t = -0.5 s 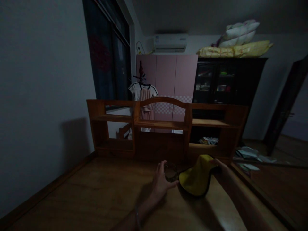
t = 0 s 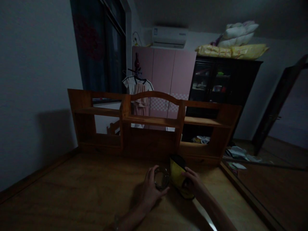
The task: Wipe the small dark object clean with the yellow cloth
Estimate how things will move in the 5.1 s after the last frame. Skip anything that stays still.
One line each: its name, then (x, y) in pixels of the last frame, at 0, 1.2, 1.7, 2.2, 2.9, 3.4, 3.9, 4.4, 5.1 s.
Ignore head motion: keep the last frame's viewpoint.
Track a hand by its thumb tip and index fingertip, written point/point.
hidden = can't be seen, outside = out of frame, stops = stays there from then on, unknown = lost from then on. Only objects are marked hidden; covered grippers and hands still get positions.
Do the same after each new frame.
small dark glass dish: (162, 178) (165, 181) (166, 183) (171, 192) (164, 179) (168, 187) (165, 182) (166, 183) (166, 186)
yellow cloth with black trim: hidden (178, 178) (175, 180) (172, 180) (172, 185) (169, 185) (164, 189) (161, 188) (160, 186)
left hand: (166, 187)/(158, 167) (168, 189)/(160, 168) (168, 194)/(163, 169) (168, 203)/(174, 176) (164, 187)/(163, 167) (166, 194)/(171, 173) (166, 188)/(164, 168) (165, 192)/(167, 172) (166, 197)/(166, 172)

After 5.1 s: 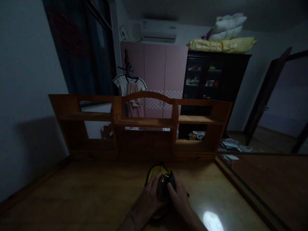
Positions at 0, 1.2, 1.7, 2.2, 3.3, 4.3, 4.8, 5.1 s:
yellow cloth with black trim: (158, 187) (165, 195) (161, 192) (160, 199) (164, 200) stops
left hand: (164, 198)/(163, 174) (167, 205)/(166, 175) (163, 197)/(164, 172) (163, 198)/(167, 175) (163, 194)/(164, 172) (159, 198)/(168, 176) (161, 198)/(167, 176) (163, 198)/(167, 175)
right hand: (170, 182)/(170, 173) (172, 182)/(169, 180) (169, 186)/(165, 173) (169, 184)/(167, 171) (168, 183)/(166, 174) stops

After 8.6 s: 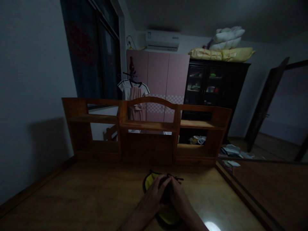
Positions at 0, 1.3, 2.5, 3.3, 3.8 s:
left hand: (166, 203)/(171, 178) (164, 200)/(166, 174) (164, 197)/(163, 173) (165, 195)/(163, 176) (163, 197)/(167, 178)

